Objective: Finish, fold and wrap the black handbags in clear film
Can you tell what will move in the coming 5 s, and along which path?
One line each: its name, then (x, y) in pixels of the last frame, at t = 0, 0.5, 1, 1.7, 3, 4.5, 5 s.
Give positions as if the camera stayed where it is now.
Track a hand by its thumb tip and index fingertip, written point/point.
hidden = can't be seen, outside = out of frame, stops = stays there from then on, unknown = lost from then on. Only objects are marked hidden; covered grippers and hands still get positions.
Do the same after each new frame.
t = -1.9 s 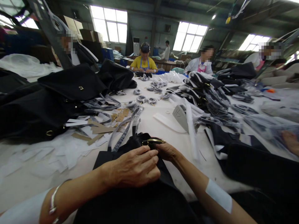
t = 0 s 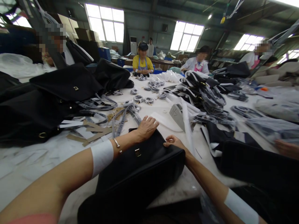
black handbag with gold clasp: (135, 174) (136, 170) (136, 169) (139, 166) (139, 167) (140, 168) (139, 162)
left hand: (155, 132)/(156, 126) (155, 146)/(157, 138) (155, 148)/(158, 138) (146, 130)/(146, 132) (113, 148)/(106, 156) (107, 172)/(110, 171) (109, 152)/(111, 157)
right hand: (162, 145)/(167, 140) (187, 142)/(171, 142) (174, 144)/(172, 144) (150, 133)/(151, 134) (151, 132)/(150, 132) stops

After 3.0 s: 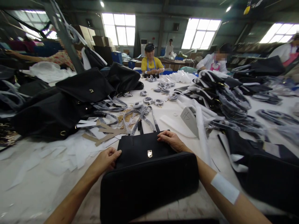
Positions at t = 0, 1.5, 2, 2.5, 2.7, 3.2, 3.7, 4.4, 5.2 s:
black handbag with gold clasp: (148, 172) (150, 174) (148, 167) (150, 164) (149, 164) (149, 165) (150, 169) (149, 171) (148, 171)
left hand: (123, 150)/(116, 157) (117, 174)/(120, 174) (119, 154)/(121, 159) (114, 172)/(108, 153) (113, 171)/(110, 151) (118, 162)/(113, 163) (120, 158)/(114, 162) (110, 171)/(106, 169) (119, 161)/(115, 160)
right hand: (161, 136)/(160, 136) (162, 135)/(162, 135) (162, 135)/(161, 134) (161, 135)/(160, 135) (161, 135)/(160, 135) (163, 133)/(162, 134) (192, 168)/(180, 154) (188, 165)/(189, 167) (175, 152)/(180, 146)

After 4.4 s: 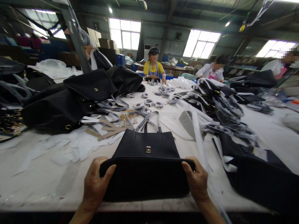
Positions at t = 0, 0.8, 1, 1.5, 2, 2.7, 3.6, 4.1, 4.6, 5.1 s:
black handbag with gold clasp: (147, 165) (146, 166) (145, 167) (145, 165) (146, 166) (147, 168) (150, 167) (149, 168) (147, 164) (144, 159)
left hand: (112, 163)/(108, 161) (120, 155)/(115, 155) (121, 155)/(116, 153) (136, 167)/(137, 151) (137, 170)/(138, 153) (153, 146)/(154, 147) (133, 126)/(135, 124) (137, 131)/(138, 123) (137, 126)/(140, 123) (139, 118)/(145, 122)
right hand: (183, 162)/(184, 164) (171, 150)/(176, 146) (162, 151)/(166, 138) (142, 168)/(142, 151) (151, 165)/(151, 150) (176, 158)/(179, 147) (171, 151)/(173, 154) (155, 139)/(155, 137) (141, 130)/(142, 131) (142, 119)/(143, 115)

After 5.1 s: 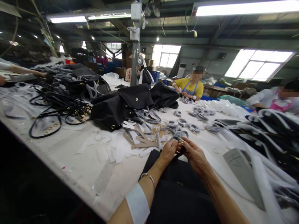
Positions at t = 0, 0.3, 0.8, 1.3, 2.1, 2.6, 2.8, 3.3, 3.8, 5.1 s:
black handbag with gold clasp: (180, 194) (178, 191) (180, 197) (179, 207) (180, 203) (180, 204) (181, 201) (180, 201) (181, 203) (179, 194)
pile of white wrapping strips: (118, 144) (118, 144) (118, 144) (118, 144) (120, 142) (119, 144) (119, 144) (122, 143) (126, 140) (121, 141)
left hand: (179, 140)/(183, 145) (176, 138)/(179, 144) (168, 134)/(172, 140) (106, 143)/(104, 146) (118, 148)/(114, 151) (107, 140)/(108, 136) (111, 133)/(111, 137) (134, 142)/(142, 139) (131, 123)/(133, 128) (118, 132)/(117, 130)
right hand: (184, 142)/(183, 137) (180, 146)/(179, 143) (172, 157)/(170, 158) stops

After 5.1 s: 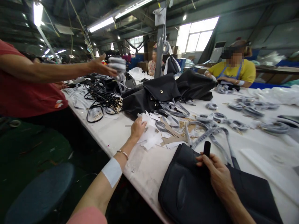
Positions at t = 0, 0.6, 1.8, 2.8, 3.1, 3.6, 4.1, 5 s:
black handbag with gold clasp: (215, 194) (220, 201) (225, 210) (221, 208) (223, 212) (225, 213) (230, 215) (228, 214)
white protective wrapping strip: hidden hidden (162, 125) (200, 146) (192, 149) (195, 155) (197, 155) (203, 170)
left hand: (146, 122)/(144, 120) (143, 133)/(148, 132) (161, 126)/(162, 127) (199, 148)/(194, 150) (191, 149)/(190, 154) (197, 155)/(195, 157) (195, 155)/(194, 156) (215, 164)/(206, 164)
right hand: (204, 155)/(201, 155) (205, 154)/(202, 154) (210, 157)/(208, 153) (213, 159)/(210, 149) (212, 160)/(210, 149) (227, 156)/(230, 153) (225, 157)/(228, 152) (222, 155)/(219, 154)

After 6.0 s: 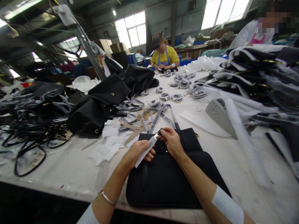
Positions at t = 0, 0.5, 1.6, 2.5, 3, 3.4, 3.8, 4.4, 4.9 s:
white protective wrapping strip: (145, 152) (149, 143) (149, 151) (146, 150) (147, 151) (151, 142) (145, 150) stops
left hand: (153, 141)/(154, 147) (153, 145)/(153, 143) (157, 140)/(154, 140) (155, 139)/(153, 139) (158, 141)/(154, 142) (158, 142)/(154, 143) (155, 139)/(153, 142) (159, 146)/(157, 147) (157, 139)/(154, 143)

